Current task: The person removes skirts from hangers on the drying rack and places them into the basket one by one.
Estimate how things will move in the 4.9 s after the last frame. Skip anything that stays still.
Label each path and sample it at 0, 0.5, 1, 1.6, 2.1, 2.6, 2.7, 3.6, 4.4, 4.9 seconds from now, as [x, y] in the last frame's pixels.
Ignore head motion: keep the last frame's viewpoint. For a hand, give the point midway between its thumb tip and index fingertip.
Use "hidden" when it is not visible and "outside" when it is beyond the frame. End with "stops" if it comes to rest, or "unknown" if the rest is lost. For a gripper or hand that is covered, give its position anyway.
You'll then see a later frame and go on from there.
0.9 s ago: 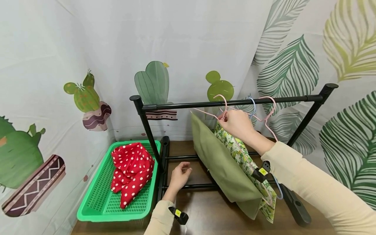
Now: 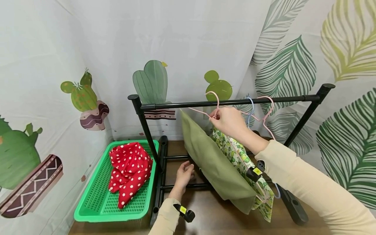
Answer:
olive green skirt: [214, 162] [211, 160] [211, 161] [209, 162] [207, 163] [207, 164] [207, 164] [203, 162] [198, 157] [194, 155]
left hand: [192, 164] [195, 163] [194, 163] [186, 161] [187, 164] [184, 163] [183, 163] [177, 155] [169, 144] [162, 138]

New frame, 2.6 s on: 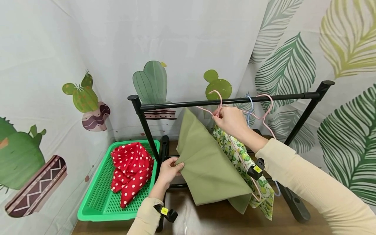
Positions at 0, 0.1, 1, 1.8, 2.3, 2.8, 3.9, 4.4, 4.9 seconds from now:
olive green skirt: [207, 163] [207, 163] [203, 161] [199, 156] [194, 154] [190, 150] [184, 148] [182, 148] [178, 151]
left hand: [185, 163] [184, 162] [178, 154] [169, 143] [162, 137] [154, 134] [141, 132] [134, 131] [127, 129]

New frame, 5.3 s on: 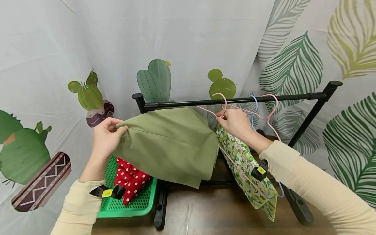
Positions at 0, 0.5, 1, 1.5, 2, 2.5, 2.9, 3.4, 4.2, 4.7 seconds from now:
olive green skirt: [169, 146] [158, 145] [130, 154] [117, 153] [108, 152] [104, 157] [112, 163] [124, 171] [133, 178] [133, 181]
pink wire hanger: [224, 129] [224, 129] [225, 128] [225, 129] [226, 127] [228, 127] [231, 124] [232, 124] [238, 125] [244, 125]
left hand: [126, 125] [114, 121] [98, 117] [69, 117] [50, 118] [57, 124] [82, 134] [109, 150] [137, 170] [140, 176]
right hand: [218, 117] [219, 117] [219, 117] [220, 117] [222, 116] [223, 115] [224, 113] [225, 112] [230, 114] [243, 115]

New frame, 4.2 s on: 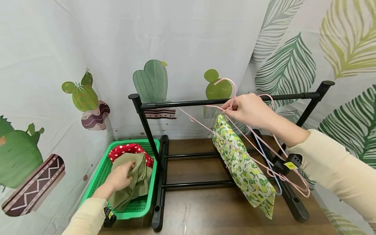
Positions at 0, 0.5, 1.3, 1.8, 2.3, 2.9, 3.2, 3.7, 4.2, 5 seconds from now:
olive green skirt: [129, 180] [130, 182] [128, 186] [128, 185] [126, 188] stops
pink wire hanger: [234, 124] [241, 124] [258, 124] [270, 125] [283, 127] [297, 128] [301, 128] [308, 126] [313, 126] [327, 133]
left hand: [133, 171] [136, 177] [134, 192] [138, 191] [138, 187] [138, 175] [139, 171] [145, 167] [150, 164] [156, 161]
right hand: [227, 114] [239, 114] [251, 110] [265, 115] [276, 114] [298, 116] [305, 116] [316, 117] [329, 120] [356, 132]

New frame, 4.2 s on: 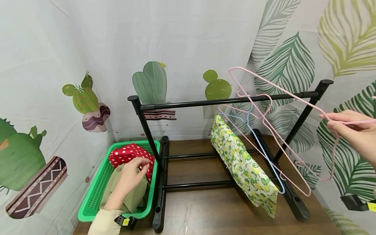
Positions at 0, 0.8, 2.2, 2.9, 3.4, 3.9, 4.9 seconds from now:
pink wire hanger: [311, 125] [325, 131] [328, 156] [328, 160] [323, 155] [315, 147] [298, 133]
left hand: [150, 165] [156, 162] [159, 163] [160, 163] [161, 163] [161, 165] [169, 163]
right hand: [328, 118] [355, 131] [351, 157] [348, 154] [337, 147] [321, 139] [299, 124]

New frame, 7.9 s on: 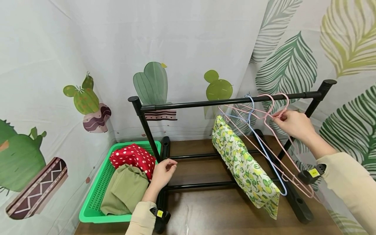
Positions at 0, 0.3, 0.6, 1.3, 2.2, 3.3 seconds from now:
left hand: [178, 165] [176, 166] [176, 165] [178, 164] [185, 167] [189, 170]
right hand: [277, 119] [281, 116] [287, 116] [286, 117] [259, 120] [249, 125]

